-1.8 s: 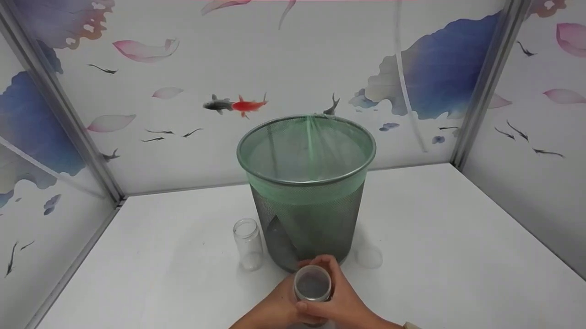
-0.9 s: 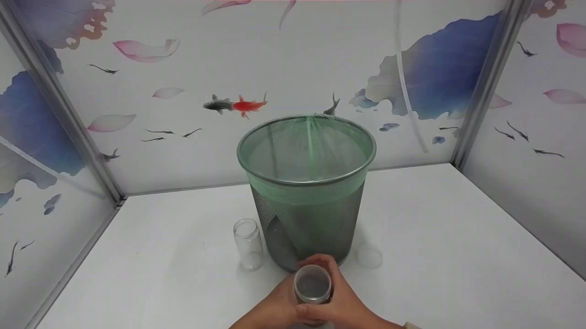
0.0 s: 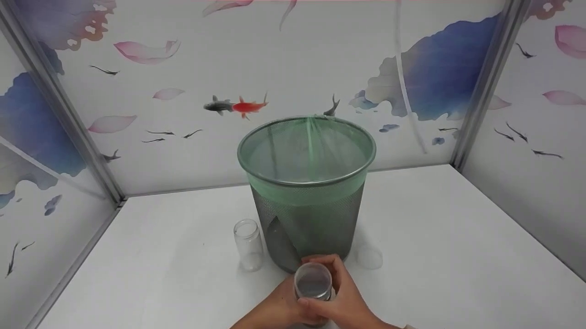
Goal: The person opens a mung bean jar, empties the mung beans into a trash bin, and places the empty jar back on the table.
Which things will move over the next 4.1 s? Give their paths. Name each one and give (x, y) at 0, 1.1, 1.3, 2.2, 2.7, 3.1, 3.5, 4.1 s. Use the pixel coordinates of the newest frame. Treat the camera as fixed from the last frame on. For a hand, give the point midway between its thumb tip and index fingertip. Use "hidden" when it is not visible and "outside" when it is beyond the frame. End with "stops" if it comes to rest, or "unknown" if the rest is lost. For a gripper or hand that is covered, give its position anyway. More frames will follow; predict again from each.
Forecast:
clear round jar lid: (313, 280) (329, 253) (335, 251) (350, 289) (351, 291) stops
right hand: (311, 278) (324, 250) (331, 252) (353, 293) (348, 297) (348, 297) (350, 298) (356, 281)

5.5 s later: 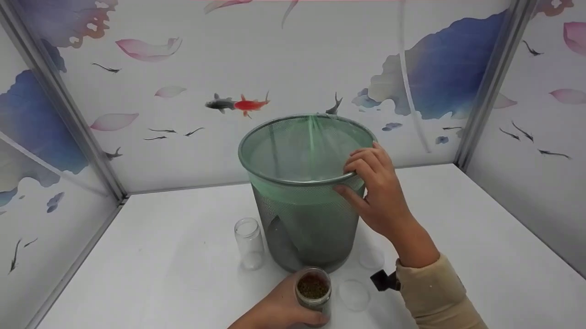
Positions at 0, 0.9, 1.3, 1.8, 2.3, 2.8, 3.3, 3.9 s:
clear mung bean jar: (313, 300) (313, 300) (312, 296) (276, 259) (216, 188) (216, 130) (226, 117) (238, 115)
left hand: (330, 296) (329, 297) (330, 293) (297, 238) (237, 174) (233, 128) (241, 120) (251, 123)

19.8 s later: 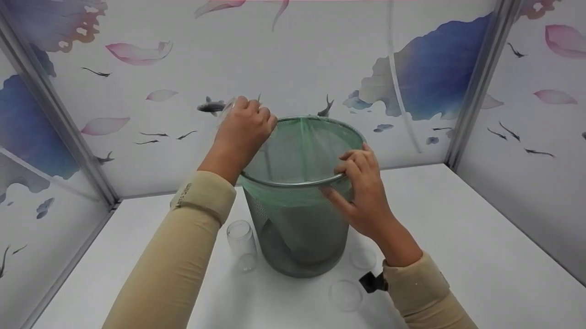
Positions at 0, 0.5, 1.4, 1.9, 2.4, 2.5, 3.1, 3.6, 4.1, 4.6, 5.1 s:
clear mung bean jar: (245, 123) (248, 125) (249, 125) (249, 124) (242, 120) (239, 120) (215, 123) (198, 160) (214, 204) (240, 241) (273, 277)
left hand: (261, 125) (263, 131) (263, 131) (264, 127) (258, 122) (257, 121) (236, 117) (216, 144) (229, 190) (257, 228) (287, 260)

